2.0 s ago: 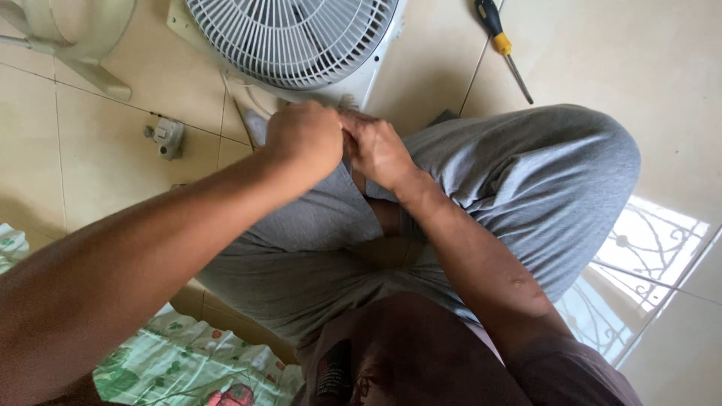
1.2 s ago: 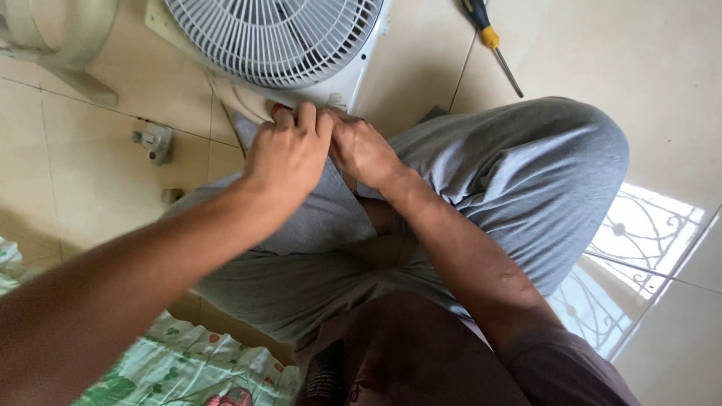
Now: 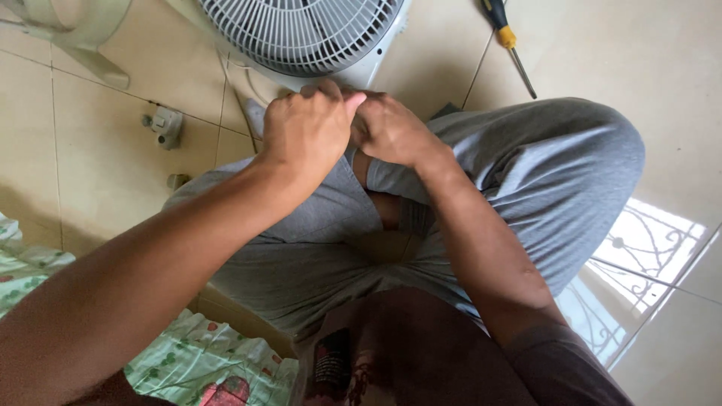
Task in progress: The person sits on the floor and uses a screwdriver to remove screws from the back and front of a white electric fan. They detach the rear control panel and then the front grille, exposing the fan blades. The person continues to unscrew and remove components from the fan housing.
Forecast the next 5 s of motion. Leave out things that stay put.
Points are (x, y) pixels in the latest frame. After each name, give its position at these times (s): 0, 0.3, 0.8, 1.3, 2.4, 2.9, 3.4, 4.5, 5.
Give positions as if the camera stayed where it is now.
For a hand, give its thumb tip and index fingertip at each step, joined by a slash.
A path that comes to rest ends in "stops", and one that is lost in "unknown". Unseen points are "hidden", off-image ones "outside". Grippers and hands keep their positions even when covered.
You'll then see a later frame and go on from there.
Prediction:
white electric box fan: (299, 32) (299, 32) (296, 39) (302, 30) (296, 43) (298, 39) (298, 42) (292, 30) (288, 22)
red and black screwdriver: hidden hidden (288, 95) (238, 61) (304, 121) (272, 116) (280, 111) hidden hidden
left hand: (355, 110)/(321, 120) (330, 115)/(326, 89) (269, 70)/(247, 93) (186, 70)/(208, 83) (315, 122)/(316, 109) (294, 122)/(291, 108) (283, 129)/(268, 97) (339, 88)/(339, 72) (339, 89)/(336, 82)
right hand: (352, 130)/(340, 107) (351, 120)/(339, 93) (372, 96)/(365, 98) (367, 90)/(362, 75) (357, 98)/(365, 82) (359, 101)/(366, 89) (368, 73)/(383, 65) (334, 123)/(358, 95) (343, 99)/(384, 62)

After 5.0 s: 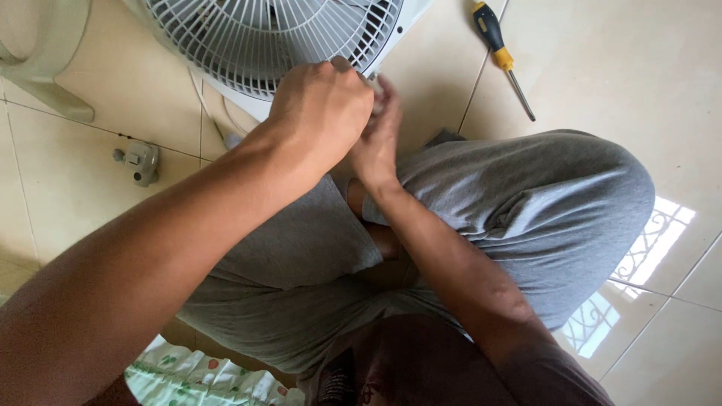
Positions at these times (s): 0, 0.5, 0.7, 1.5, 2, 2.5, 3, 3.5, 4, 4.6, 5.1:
white electric box fan: (274, 41) (271, 44) (271, 44) (287, 51) (299, 53) (274, 22) outside (275, 8) (279, 25) (288, 17) (271, 3)
red and black screwdriver: hidden hidden hidden hidden (295, 87) (340, 60) (385, 31) (371, 35) (357, 38) hidden hidden
left hand: (334, 114)/(330, 107) (345, 108)/(342, 69) (334, 113)/(334, 85) (321, 108)/(299, 97) (299, 114)/(277, 93) (358, 78)/(343, 38) (378, 52)/(364, 28) (363, 64)/(344, 42) (355, 60)/(338, 43) (345, 104)/(365, 62) (347, 105)/(365, 57)
right hand: (334, 119)/(375, 80) (345, 112)/(361, 91) (346, 110)/(362, 87) (335, 137)/(362, 105) (345, 132)/(361, 109) (359, 107)/(340, 107) (313, 142)/(316, 130) (342, 108)/(362, 93) (365, 96)/(349, 100) (324, 85)/(329, 88) (327, 105)/(336, 97)

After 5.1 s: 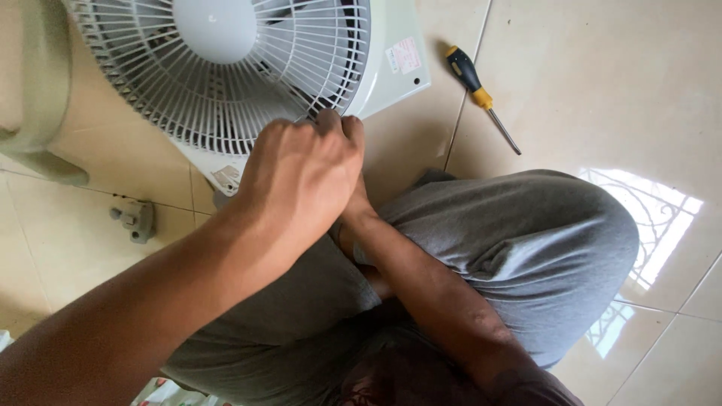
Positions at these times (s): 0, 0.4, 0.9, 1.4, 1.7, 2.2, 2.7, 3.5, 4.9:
left hand: (317, 170)/(331, 119) (328, 175)/(328, 164) (318, 159)/(315, 135) (324, 164)/(314, 143) (323, 155)/(330, 122) (337, 159)/(313, 141) (356, 142)/(326, 149) (330, 155)/(298, 153) (367, 145)/(334, 106)
right hand: (307, 154)/(316, 144) (342, 155)/(365, 118) (339, 151)/(341, 129) (335, 150)/(341, 121) (350, 140)/(354, 107) (349, 144)/(349, 106) (381, 146)/(352, 122) (337, 148)/(347, 120) (342, 145)/(352, 117)

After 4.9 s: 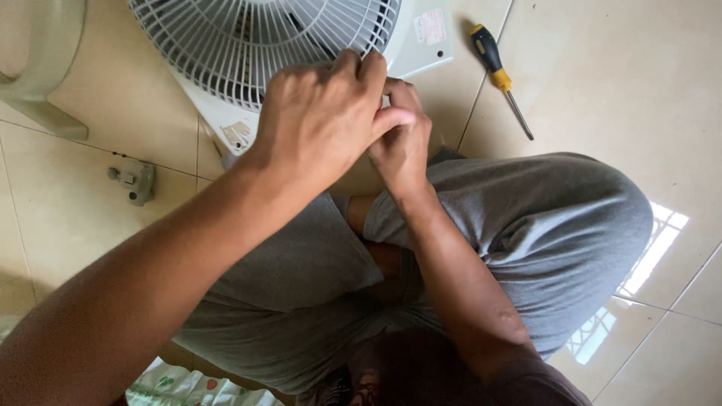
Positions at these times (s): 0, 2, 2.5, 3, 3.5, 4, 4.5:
white electric box fan: (271, 45) (271, 45) (271, 45) (271, 45) (258, 37) (262, 38) (268, 32)
red and black screwdriver: hidden hidden hidden (389, 54) (409, 71) (451, 51) (408, 87)
right hand: (360, 109)/(374, 79) (366, 91)/(371, 59) (372, 93)/(361, 64) (369, 84)/(367, 57) (387, 88)/(390, 70) (426, 73)/(437, 39) (394, 99)/(394, 75)

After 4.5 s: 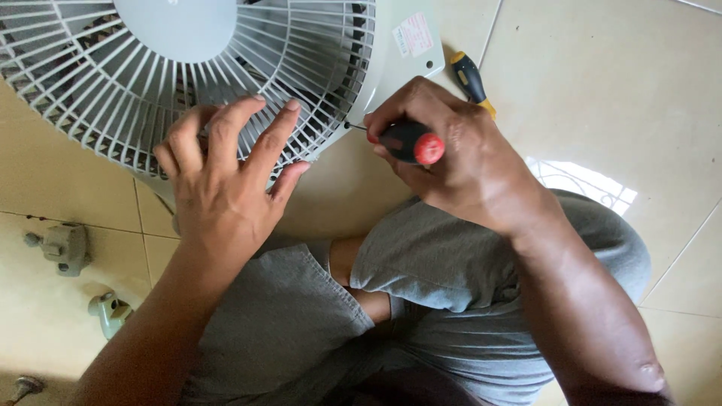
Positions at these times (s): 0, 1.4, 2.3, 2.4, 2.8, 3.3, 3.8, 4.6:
white electric box fan: (197, 65) (193, 76) (184, 84) (186, 84) stops
red and black screwdriver: (397, 139) (379, 146) (356, 142) (361, 137) (364, 136) (373, 126) (395, 107) (354, 143)
left hand: (305, 166)/(287, 118) (302, 165)/(285, 119) (291, 166)/(277, 117) (290, 166)/(278, 116) (294, 167)/(279, 115) stops
right hand: (379, 151)/(380, 127) (373, 155)/(362, 132) (338, 153)/(357, 126) (342, 150)/(363, 125) (350, 148)/(354, 121) (354, 142)/(350, 115) (369, 130)/(378, 97) (360, 157)/(337, 125)

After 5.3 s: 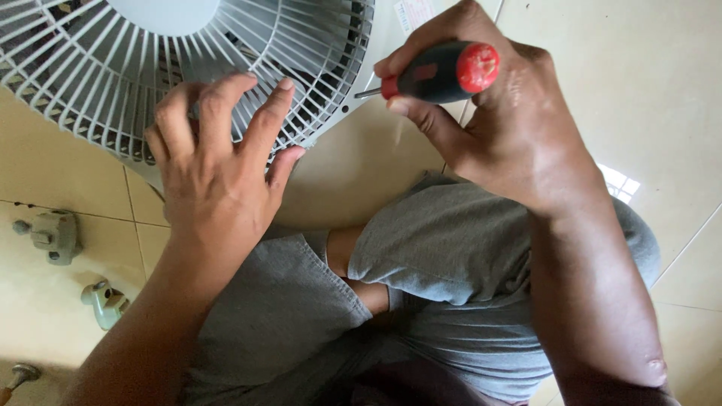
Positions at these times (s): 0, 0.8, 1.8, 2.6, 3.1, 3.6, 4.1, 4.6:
white electric box fan: (190, 54) (200, 37) outside outside outside outside stops
red and black screwdriver: (423, 77) (461, 115) (468, 115) (460, 124) (472, 106) hidden hidden hidden
left hand: (301, 153)/(286, 91) (255, 154)/(257, 103) (245, 155)/(242, 103) (249, 157)/(245, 95) (251, 152)/(246, 84) (453, 139)/(490, 101) (485, 126)/(455, 69) (474, 131)/(482, 102)
right hand: (396, 98)/(419, 68) (432, 123)/(502, 67) (449, 122)/(455, 111) (442, 113)/(448, 114) (444, 112)/(470, 95) (461, 121)/(476, 103) (458, 114)/(462, 91) (452, 129)/(458, 93)

